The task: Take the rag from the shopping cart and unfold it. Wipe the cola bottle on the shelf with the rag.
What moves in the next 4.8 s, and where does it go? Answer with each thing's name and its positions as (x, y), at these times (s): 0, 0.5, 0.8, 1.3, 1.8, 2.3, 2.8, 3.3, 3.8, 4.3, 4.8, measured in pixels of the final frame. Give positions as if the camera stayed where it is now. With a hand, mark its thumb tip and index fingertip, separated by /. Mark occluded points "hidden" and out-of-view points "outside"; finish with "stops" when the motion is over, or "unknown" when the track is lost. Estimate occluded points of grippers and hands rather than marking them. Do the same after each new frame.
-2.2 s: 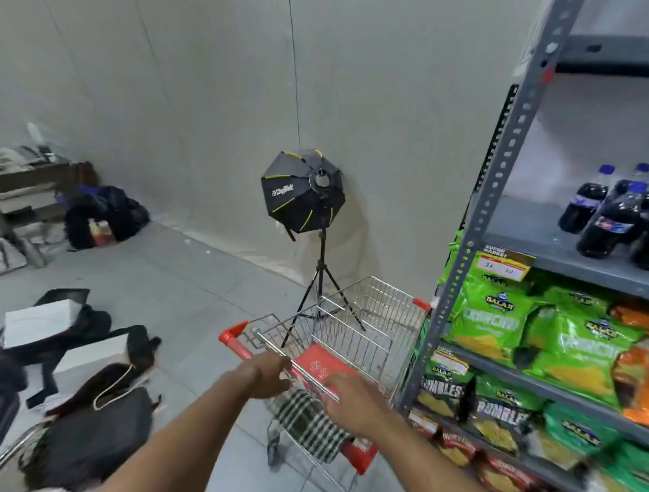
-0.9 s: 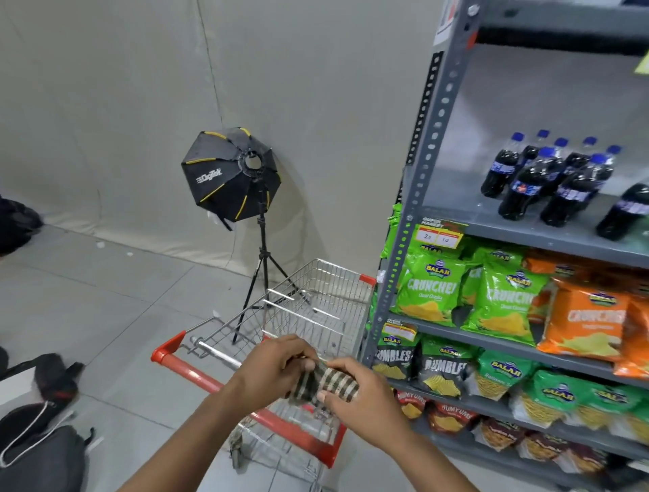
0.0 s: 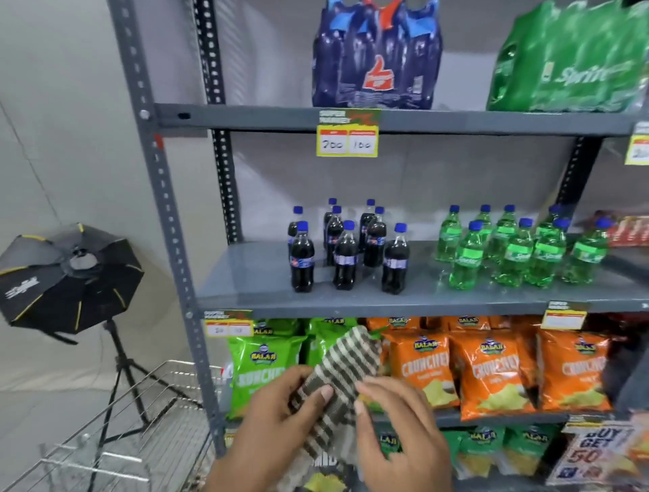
checkered cloth rag: (337, 396) (416, 327) (403, 328) (377, 289) (350, 261) (345, 258) (347, 258) (349, 263) (345, 280) (346, 281) (351, 254)
left hand: (329, 390)/(329, 381) (420, 382)/(417, 347) (391, 337)/(394, 310) (352, 212)/(360, 203) (349, 227)/(355, 223) (346, 226)/(353, 225) (348, 225)/(352, 226) (349, 225)/(354, 226) (349, 225)/(354, 227) (348, 225)/(353, 227) (354, 227)/(359, 230)
right hand: (360, 405)/(356, 387) (416, 347)/(418, 324) (396, 331)/(403, 314) (387, 284)/(395, 274) (355, 261)/(356, 249) (346, 284)/(343, 256) (349, 281)/(346, 251) (351, 287)/(346, 256) (355, 299)/(347, 268) (352, 310)/(341, 278) (356, 280)/(346, 251)

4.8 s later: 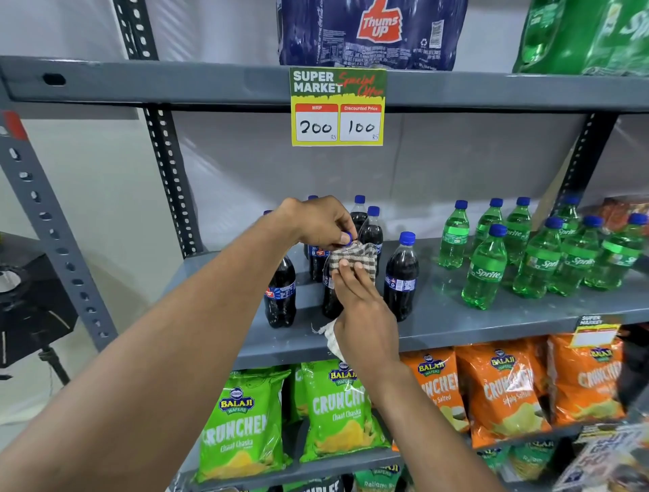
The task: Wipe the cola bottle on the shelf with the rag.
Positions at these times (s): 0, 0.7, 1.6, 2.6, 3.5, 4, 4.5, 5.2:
checkered cloth rag: (347, 284) (340, 317) (449, 327) (422, 286) (418, 309) (418, 308) (417, 307) (415, 329)
left hand: (346, 240)/(353, 244) (339, 240)/(347, 241) (413, 229)/(417, 221) (411, 240)/(423, 232) stops
right hand: (354, 314)/(338, 274) (353, 347)/(333, 308) (460, 332)/(458, 285) (420, 304)/(408, 267) (423, 335)/(403, 298) (422, 341)/(405, 301) (418, 334)/(403, 295) (416, 323)/(413, 292)

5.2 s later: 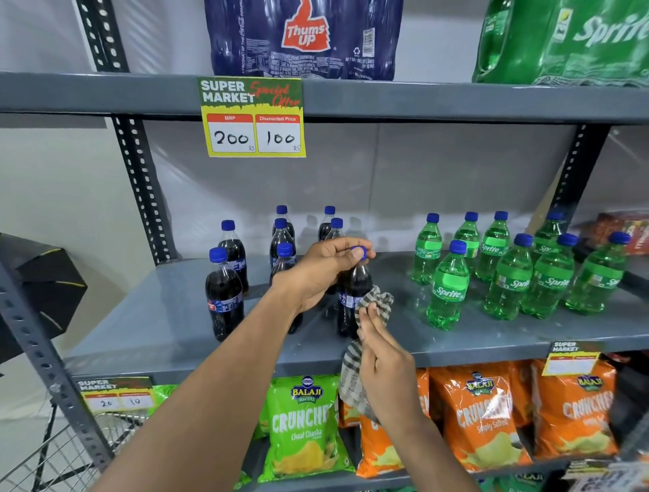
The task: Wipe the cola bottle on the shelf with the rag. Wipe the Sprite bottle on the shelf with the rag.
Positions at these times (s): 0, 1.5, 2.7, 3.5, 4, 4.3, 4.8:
checkered cloth rag: (361, 350) (406, 370) (468, 302) (463, 330) (466, 314) (464, 334) (459, 343)
left hand: (360, 257)/(371, 249) (372, 232)/(374, 209) (459, 251)/(448, 241) (467, 250)/(463, 243) stops
right hand: (364, 343)/(361, 310) (424, 369)/(416, 324) (477, 313)/(456, 287) (474, 348)/(458, 310) (477, 316)/(463, 285) (477, 342)/(459, 307) (479, 351)/(461, 314)

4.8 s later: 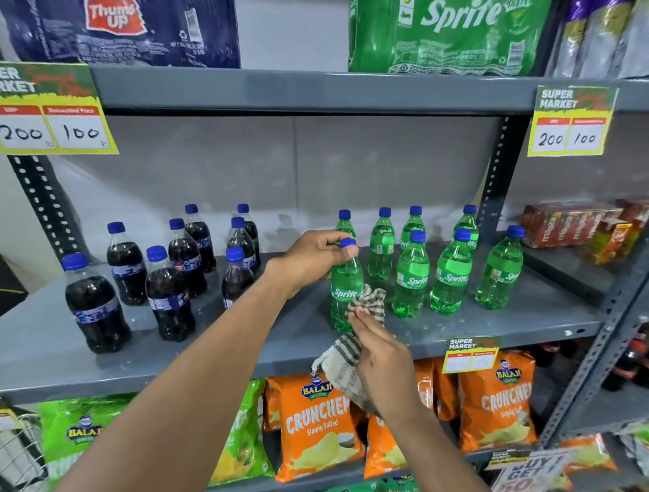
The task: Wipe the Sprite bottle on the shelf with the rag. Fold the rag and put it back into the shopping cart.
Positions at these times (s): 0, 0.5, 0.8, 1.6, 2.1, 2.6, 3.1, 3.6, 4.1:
checkered cloth rag: (349, 345) (348, 341) (352, 311) (373, 352) (332, 428) outside outside hidden hidden
left hand: (357, 250)/(358, 242) (357, 251)/(357, 243) (356, 251)/(357, 244) (358, 252)/(354, 234) (329, 367)/(328, 329) outside/(68, 461) outside unknown
right hand: (370, 352)/(352, 315) (369, 359)/(346, 322) (363, 303)/(347, 275) (391, 346)/(374, 308) (351, 386)/(345, 349) outside/(79, 469) outside unknown

